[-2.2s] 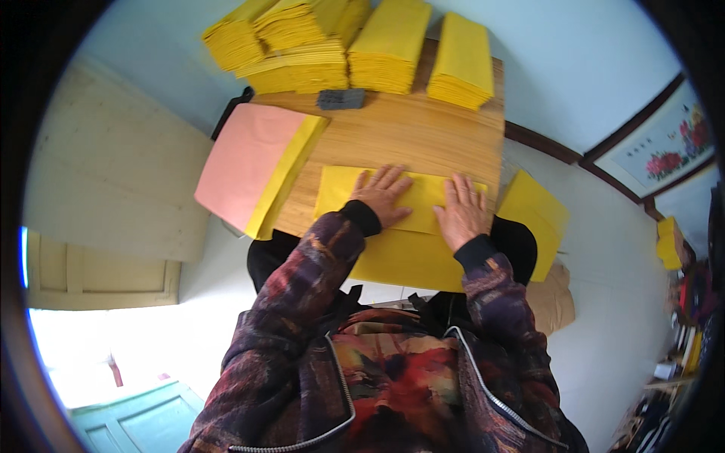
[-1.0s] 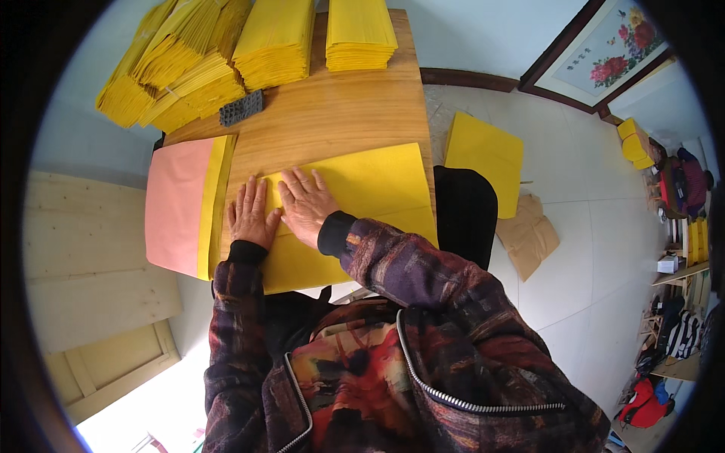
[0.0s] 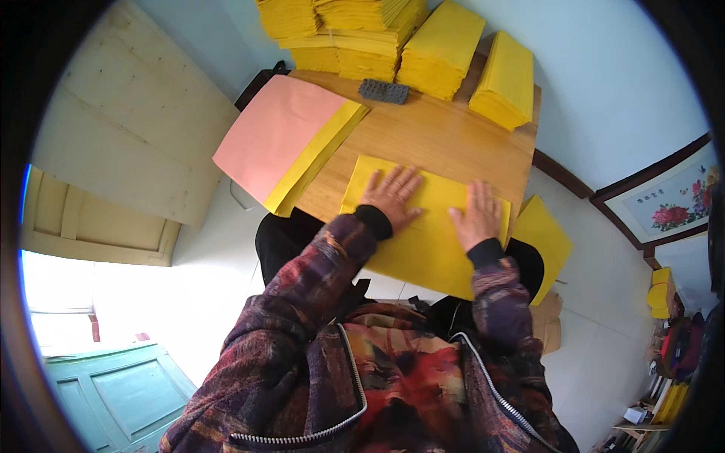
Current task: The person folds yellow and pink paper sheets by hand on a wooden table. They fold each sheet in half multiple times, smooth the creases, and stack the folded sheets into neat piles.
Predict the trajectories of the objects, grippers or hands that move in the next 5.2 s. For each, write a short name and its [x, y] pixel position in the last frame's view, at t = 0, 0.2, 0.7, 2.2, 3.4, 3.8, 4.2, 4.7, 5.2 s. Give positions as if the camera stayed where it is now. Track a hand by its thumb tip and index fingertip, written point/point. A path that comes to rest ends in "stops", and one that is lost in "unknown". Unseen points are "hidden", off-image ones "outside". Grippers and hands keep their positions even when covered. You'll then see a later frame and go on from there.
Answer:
yellow folded paper sheet: [426, 226] [416, 225] [422, 228] [427, 211] stops
left hand: [415, 209]/[415, 175] [361, 194]/[355, 162] [330, 236]/[354, 217] [350, 195]/[335, 199] [355, 203]/[348, 192] [352, 199]/[350, 192] [382, 205]/[387, 193] [424, 227]/[427, 194] [417, 218]/[423, 192]
right hand: [451, 210]/[471, 183] [481, 218]/[502, 194] [477, 303]/[485, 264] [493, 245]/[500, 256] [499, 241]/[508, 246] [496, 239]/[494, 231] [492, 236]/[491, 230] [497, 240]/[496, 230] [426, 228]/[427, 211]

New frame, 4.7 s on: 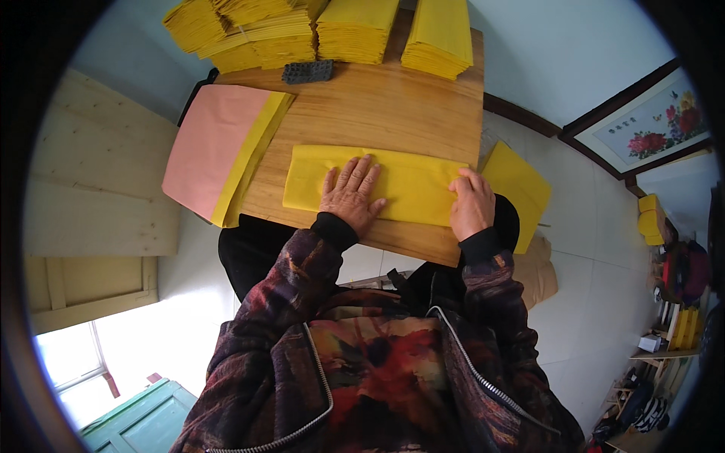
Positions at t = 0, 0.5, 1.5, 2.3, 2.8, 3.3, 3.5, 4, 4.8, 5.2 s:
yellow folded paper sheet: [379, 183] [382, 182] [379, 186] [379, 185] [379, 183] [377, 185] [386, 184] [377, 185] [384, 182] [394, 183]
left hand: [379, 201]/[374, 166] [370, 193]/[370, 165] [331, 191]/[314, 159] [351, 188]/[337, 157] [325, 180]/[307, 151] [316, 181]/[302, 151] [319, 179]/[304, 150] [320, 180]/[305, 151] [322, 178]/[308, 148] [330, 190]/[312, 162]
right hand: [461, 198]/[457, 188] [379, 203]/[375, 184] [391, 202]/[408, 168] [421, 201]/[442, 166] [407, 199]/[428, 164] [415, 192]/[443, 157] [443, 188]/[470, 158] [396, 190]/[418, 153] [433, 193]/[455, 160] [460, 206]/[480, 186]

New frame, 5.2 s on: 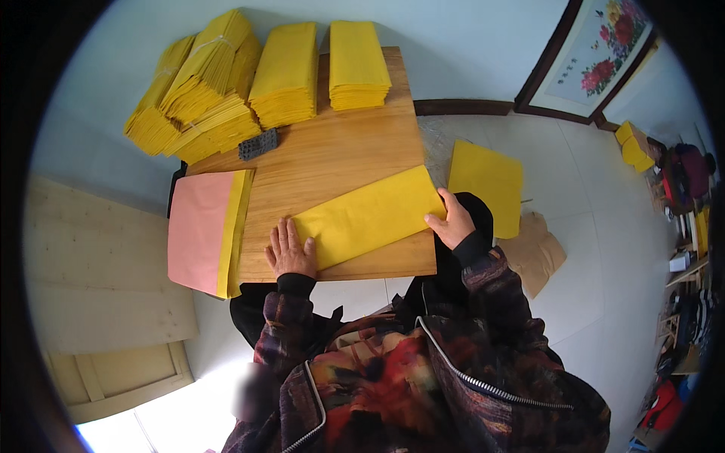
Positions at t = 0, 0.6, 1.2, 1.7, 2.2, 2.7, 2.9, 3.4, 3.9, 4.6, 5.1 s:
yellow folded paper sheet: [362, 217] [373, 225] [372, 257] [331, 264] [343, 221] [351, 219] [350, 220] [352, 223] stops
left hand: [310, 241]/[288, 222] [309, 260]/[300, 245] [374, 308]/[382, 299] [346, 283]/[347, 273] [368, 236]/[375, 233] [354, 221]/[347, 189] [338, 223]/[324, 193] [309, 218]/[293, 187] [304, 216]/[289, 188] [362, 232]/[349, 197] [293, 232]/[272, 209]
right hand: [428, 216]/[441, 191] [436, 188]/[439, 179] [455, 273]/[445, 266] [424, 287]/[416, 286] [398, 224]/[393, 196] [368, 230]/[370, 195] [369, 238]/[372, 197] [354, 239]/[360, 197] [377, 246]/[396, 200] [376, 247]/[392, 201] [420, 222]/[433, 189]

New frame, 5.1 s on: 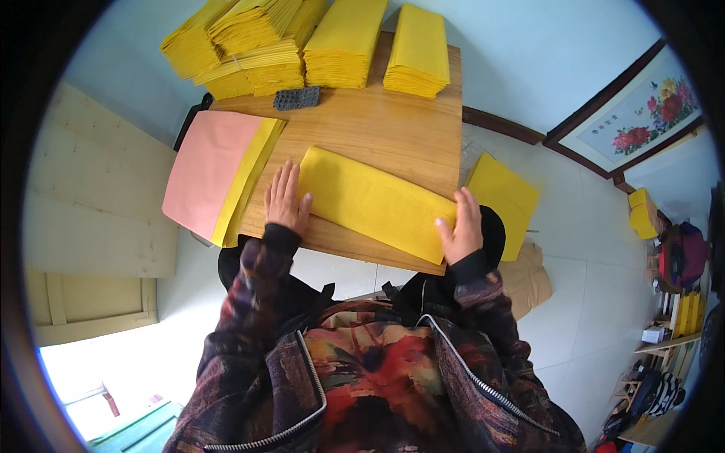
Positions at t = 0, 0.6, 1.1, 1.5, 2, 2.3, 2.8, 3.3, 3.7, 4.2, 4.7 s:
yellow folded paper sheet: [377, 204] [372, 212] [361, 225] [360, 227] [438, 78] [442, 40] [423, 40] [422, 42] [419, 45] stops
left hand: [309, 195]/[293, 166] [356, 262]/[365, 265] [360, 255]/[366, 253] [352, 255]/[351, 238] [414, 105]/[418, 88] [425, 48]/[424, 48] [412, 46]/[409, 47] [405, 52]/[401, 48] [400, 47]/[389, 33] [393, 39]/[383, 41] [396, 39]/[402, 54]
right hand: [439, 221]/[460, 193] [454, 237]/[460, 230] [420, 282]/[428, 278] [395, 251]/[389, 237] [453, 133]/[454, 122] [457, 72]/[455, 67] [441, 66]/[439, 62] [436, 68]/[439, 63] [437, 59]/[445, 55] [429, 53]/[439, 55] [432, 53]/[427, 55]

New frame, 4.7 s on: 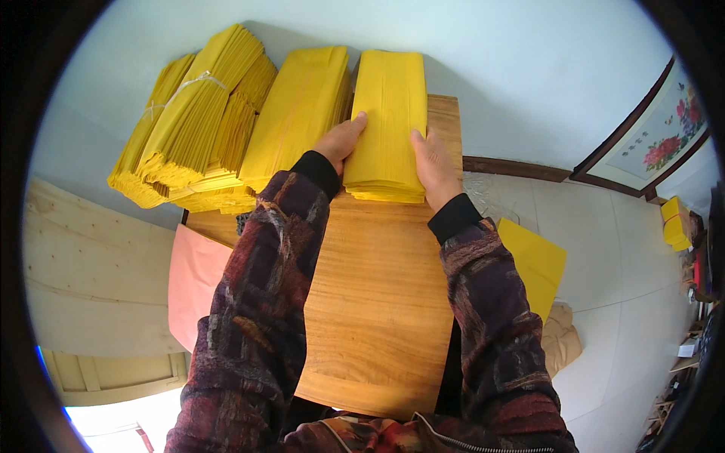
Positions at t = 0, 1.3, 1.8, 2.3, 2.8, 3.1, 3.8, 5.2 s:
yellow folded paper sheet: [387, 117] [390, 123] [384, 115] [370, 124] stops
pink and yellow paper sheets: [201, 283] [201, 283] [201, 283] [201, 283] [201, 283] [201, 283] [201, 283] [197, 316]
left hand: [365, 111]/[380, 126] [417, 213]/[421, 161] [411, 204]/[421, 155] [330, 387]/[329, 371] [219, 353]/[229, 346] [226, 350]/[235, 340] [211, 349]/[209, 334] [238, 361]/[230, 339]
right hand: [412, 129]/[411, 124] [375, 112]/[375, 94] [394, 87]/[401, 68] [432, 305]/[431, 294] [310, 390]/[305, 382] [253, 371]/[245, 367] [283, 279]/[273, 253] [260, 346]/[244, 342]

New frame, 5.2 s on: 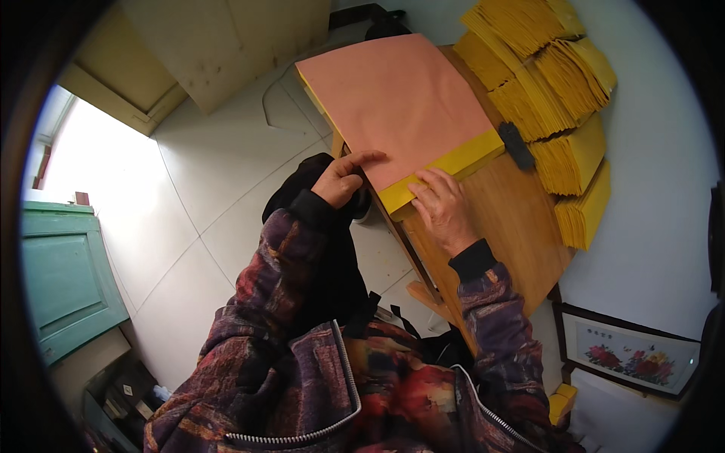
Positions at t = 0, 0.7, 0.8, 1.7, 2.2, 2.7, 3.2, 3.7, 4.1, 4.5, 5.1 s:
left hand: [359, 186]/[385, 163] [374, 170]/[383, 166] [376, 167]/[385, 166] [373, 166]/[381, 169] [375, 167]/[381, 168] [372, 161]/[380, 169] [373, 164]/[380, 167] [370, 164]/[376, 166] [363, 165]/[372, 166] [365, 164]/[371, 167] [372, 160]/[380, 166]
right hand: [419, 203]/[415, 186] [422, 184]/[424, 179] [422, 184]/[424, 179] [414, 176]/[423, 178] [415, 168]/[423, 173] [415, 166]/[423, 170] [416, 160]/[425, 157] [424, 200]/[424, 185] [511, 154]/[518, 144] [513, 150]/[517, 153] [420, 196]/[417, 189]

